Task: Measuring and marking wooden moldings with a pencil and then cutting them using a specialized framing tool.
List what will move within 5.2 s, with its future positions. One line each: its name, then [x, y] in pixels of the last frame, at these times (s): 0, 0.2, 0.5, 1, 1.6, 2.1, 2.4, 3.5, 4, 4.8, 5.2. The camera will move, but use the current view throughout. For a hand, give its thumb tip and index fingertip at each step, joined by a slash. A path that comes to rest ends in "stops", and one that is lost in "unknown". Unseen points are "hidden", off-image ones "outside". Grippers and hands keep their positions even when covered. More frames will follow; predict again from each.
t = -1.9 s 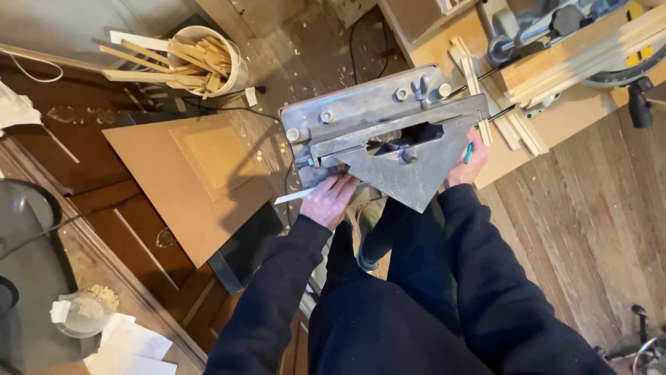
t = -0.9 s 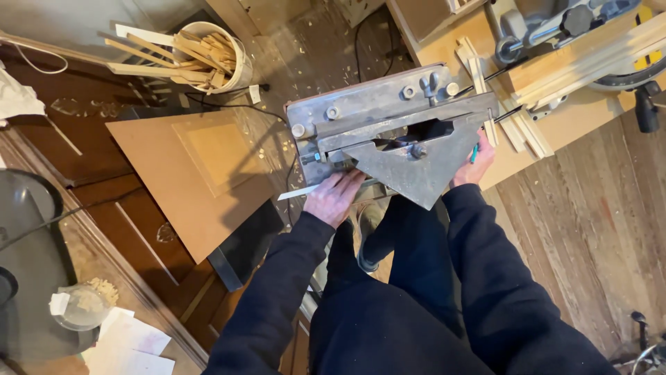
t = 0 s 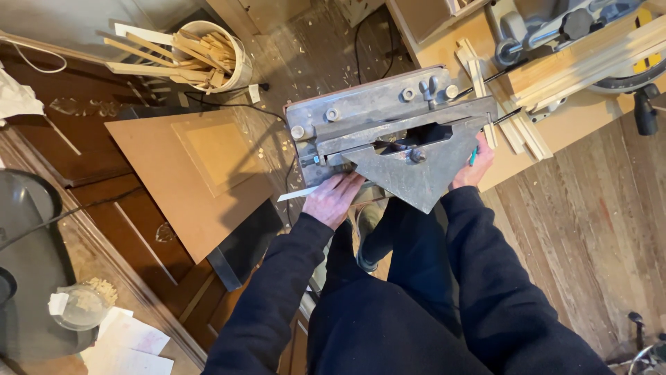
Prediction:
teal pencil: [473, 156] [473, 154] [477, 155] [476, 155] [476, 156] [475, 156] [474, 158] hidden [466, 152] [502, 152] [618, 342]
short mitered wooden molding: [319, 189] [318, 188] [319, 189] [320, 188] [320, 190] [319, 190] [318, 190] [315, 193] [317, 245] [398, 326] [494, 321]
short mitered wooden molding: [480, 93] [480, 93] [480, 93] [480, 93] [480, 93] [480, 93] [480, 93] [480, 93] [480, 93] [485, 109] [549, 352]
left hand: [346, 197]/[360, 174] [345, 197]/[360, 172] [348, 196]/[362, 172] [348, 195]/[362, 172] [347, 198]/[362, 175] [346, 198]/[361, 175] [345, 198]/[361, 174] [342, 196]/[345, 184] [337, 242]/[338, 234] [385, 286]/[407, 259] [497, 284]/[509, 237]
right hand: [471, 139]/[462, 132] [471, 133]/[464, 142] [473, 130]/[460, 137] [468, 136]/[462, 132] [468, 137]/[463, 128] [472, 138]/[463, 130] [465, 141]/[461, 148] [467, 138]/[464, 137] [461, 132]/[454, 133] [486, 141]/[496, 135] [569, 318]/[560, 316]

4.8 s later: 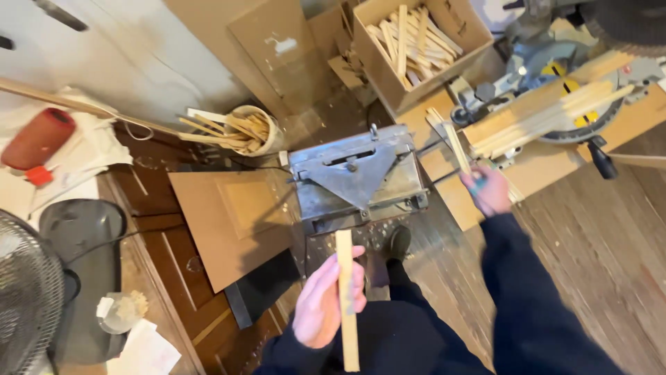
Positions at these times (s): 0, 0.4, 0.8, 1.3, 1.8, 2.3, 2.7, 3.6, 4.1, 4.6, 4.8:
teal pencil: [478, 186] [487, 288] [453, 207] [425, 185] [416, 188] [410, 187] [490, 195] [457, 183] [442, 178] [443, 188] hidden
short mitered wooden molding: [348, 300] [401, 279] [367, 189] [369, 169] [353, 162] [346, 156] [324, 267] [305, 220] [281, 228] [290, 220] [291, 213]
short mitered wooden molding: [458, 151] [438, 298] [381, 182] [381, 167] [363, 161] [356, 155] [483, 179] [452, 168] [437, 163] hidden hidden
left hand: [335, 265]/[359, 250] [392, 242]/[409, 215] [363, 167]/[363, 113] [372, 185]/[377, 150] [357, 179]/[364, 142] [349, 171]/[356, 137] [333, 280]/[346, 254] [336, 221]/[334, 211] [333, 231]/[331, 215] [320, 218]/[319, 211] [311, 215]/[313, 202]
right hand: [461, 177]/[472, 172] [461, 278]/[432, 261] [384, 210]/[393, 186] [374, 190]/[384, 154] [365, 190]/[374, 154] [360, 185]/[371, 155] [479, 172]/[482, 165] [429, 169]/[437, 160] [431, 170]/[441, 166] stops

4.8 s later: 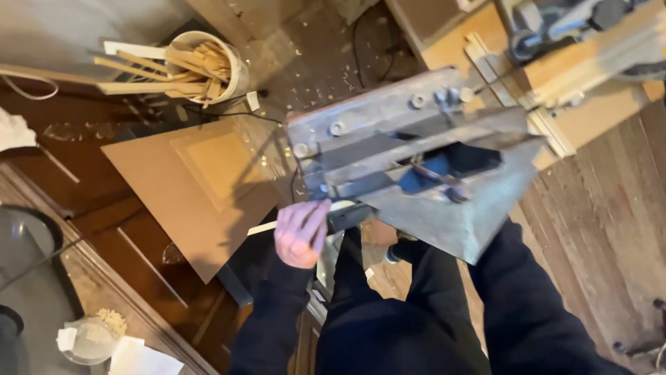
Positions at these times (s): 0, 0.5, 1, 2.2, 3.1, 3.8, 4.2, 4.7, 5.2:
short mitered wooden molding: [297, 218] [303, 212] [314, 210] [317, 211] [317, 210] [315, 208] [317, 213] stops
left hand: [323, 216]/[327, 201] [357, 220]/[348, 213] [367, 205]/[363, 197] [361, 208]/[362, 196] [358, 208]/[360, 199] [359, 207]/[360, 194] [359, 209]/[361, 198] stops
right hand: [462, 131]/[467, 128] [492, 153]/[491, 147] [507, 144]/[501, 133] [480, 144]/[482, 130] [478, 139]/[472, 134] [499, 149]/[481, 141] [475, 140]/[472, 135] [469, 143]/[477, 130] [468, 138]/[467, 138]

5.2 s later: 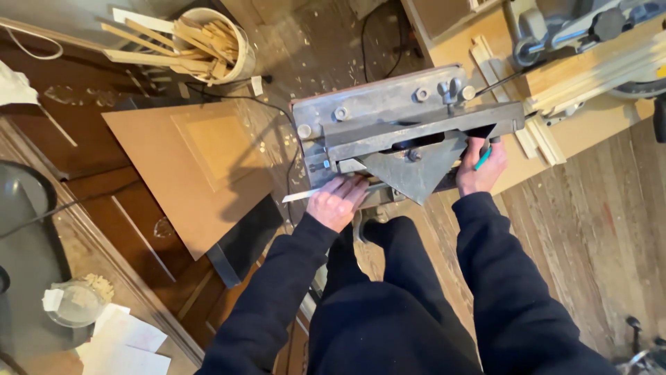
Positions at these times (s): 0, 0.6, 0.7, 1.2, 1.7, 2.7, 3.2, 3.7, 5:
teal pencil: [483, 158] [483, 156] [492, 153] [641, 267] outside [665, 301] [582, 277] [628, 321] [583, 246]
short mitered wooden molding: [321, 192] [321, 207] [325, 225] [359, 316] [597, 277] [606, 294] [550, 272] [640, 341] [654, 305]
short mitered wooden molding: hidden hidden hidden [642, 224] [638, 265] [629, 296] [570, 273] [655, 343] outside
left hand: [362, 192]/[365, 180] [340, 215]/[346, 206] [342, 232]/[347, 222] [339, 306]/[366, 246] [570, 307]/[613, 266] [615, 341]/outside [592, 334]/[644, 295] outside unknown
right hand: [478, 129]/[477, 129] [474, 138]/[485, 139] [474, 140]/[487, 136] outside/[665, 189] [572, 293]/[598, 247] [570, 301]/[590, 261] [510, 271]/[535, 237] [550, 347]/[549, 315] [535, 265]/[522, 215]

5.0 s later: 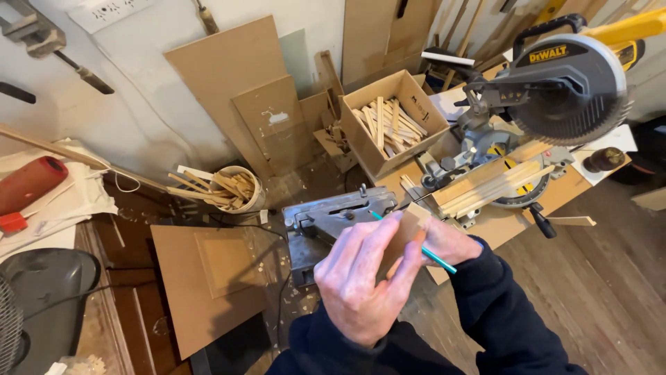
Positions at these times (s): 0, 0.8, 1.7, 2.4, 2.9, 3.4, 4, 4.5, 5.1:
teal pencil: [421, 248] [470, 212] [548, 331] outside outside outside outside outside outside
short mitered wooden molding: [404, 240] [440, 187] [528, 298] outside outside outside outside outside outside
short mitered wooden molding: [412, 243] [447, 188] [534, 300] outside outside outside outside outside outside
long wooden molding strip: [570, 221] [570, 221] [570, 221] [651, 233] outside outside outside [586, 333] [566, 358]
left hand: [416, 238]/[394, 214] [326, 292]/[308, 262] [508, 266]/[496, 223] [662, 232]/[656, 228] outside outside [619, 327]/[630, 314] [604, 365]/[611, 324] outside/[573, 360]
right hand: [396, 262]/[386, 233] [442, 202]/[438, 199] [518, 320]/[523, 307] outside outside outside outside outside outside

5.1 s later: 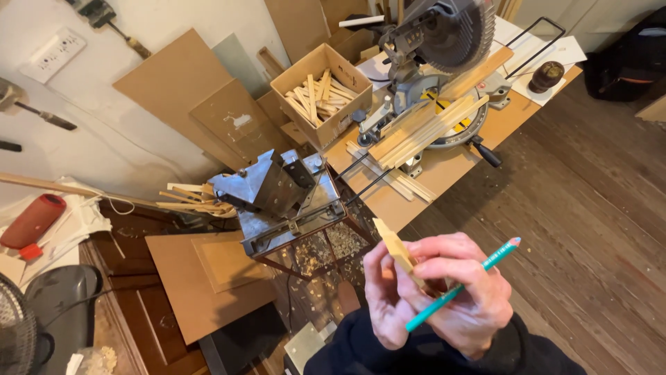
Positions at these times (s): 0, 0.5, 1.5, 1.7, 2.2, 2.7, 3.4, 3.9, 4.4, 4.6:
teal pencil: [463, 284] [460, 283] [500, 270] [504, 268] [482, 283] [493, 293] [483, 279] [428, 261] stops
short mitered wooden molding: [408, 266] [405, 265] [446, 250] [449, 250] [423, 265] [424, 281] [405, 273] [293, 225] [291, 235] [293, 234]
short mitered wooden molding: [414, 264] [412, 263] [452, 248] [456, 248] [428, 263] [431, 280] [412, 271] [294, 212] [292, 224] [294, 223]
long wooden molding strip: [395, 247] [394, 249] [436, 242] [437, 242] [417, 258] [422, 271] [442, 279] [399, 229] [415, 234] [419, 237]
left hand: [423, 287]/[387, 243] [431, 306]/[392, 246] [460, 285]/[453, 252] [470, 282]/[449, 245] [426, 283]/[435, 270] [431, 303]/[441, 271] [425, 302]/[428, 263] [326, 245]/[275, 222] [324, 246]/[249, 229] [325, 246]/[250, 228]
right hand: [394, 269]/[425, 263] [394, 275]/[419, 266] [425, 242]/[456, 229] [431, 248]/[458, 230] [409, 267]/[430, 242] [402, 300]/[437, 261] [410, 308]/[434, 254] [376, 278]/[392, 236] [382, 264]/[391, 237] [383, 266]/[392, 239]

